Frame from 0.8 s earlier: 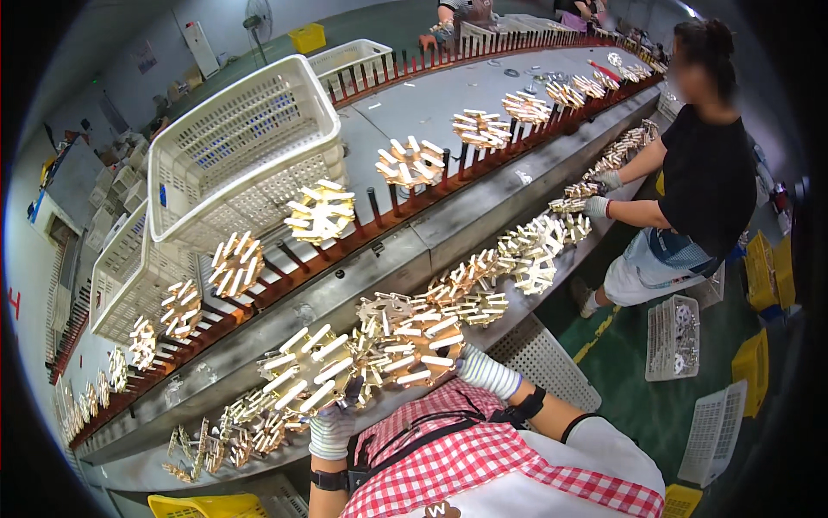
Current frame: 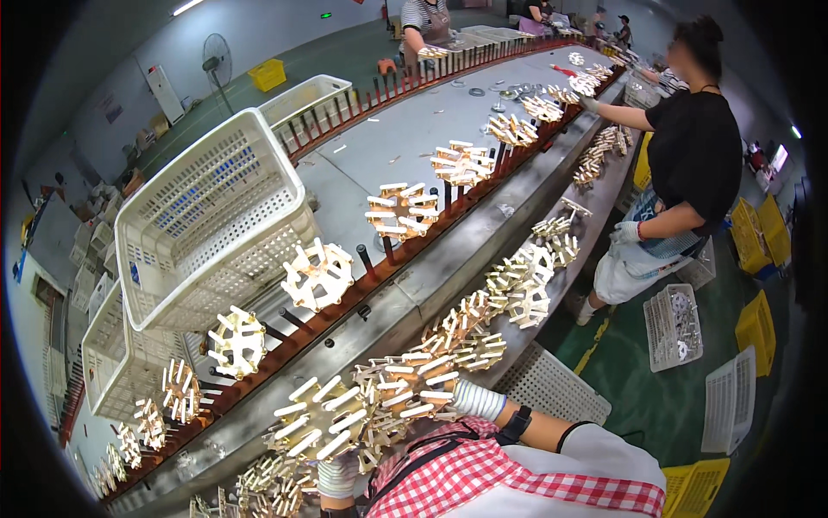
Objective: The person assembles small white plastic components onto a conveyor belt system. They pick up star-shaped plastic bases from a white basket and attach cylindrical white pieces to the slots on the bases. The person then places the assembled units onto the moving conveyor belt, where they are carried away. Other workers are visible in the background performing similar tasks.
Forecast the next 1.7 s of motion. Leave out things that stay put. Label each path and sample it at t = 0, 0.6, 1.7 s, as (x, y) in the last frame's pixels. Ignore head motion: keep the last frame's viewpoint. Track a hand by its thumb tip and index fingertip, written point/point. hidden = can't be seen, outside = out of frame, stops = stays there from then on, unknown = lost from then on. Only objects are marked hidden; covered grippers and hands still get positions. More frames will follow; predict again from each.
copper star-shaped base with white pieces: (418, 385) (411, 379) (409, 367)
left hand: (337, 443)/(334, 422) (339, 456)/(347, 437) (371, 452)/(359, 442)
right hand: (426, 402)/(416, 394) (397, 386)/(387, 375) (421, 382)/(415, 378)

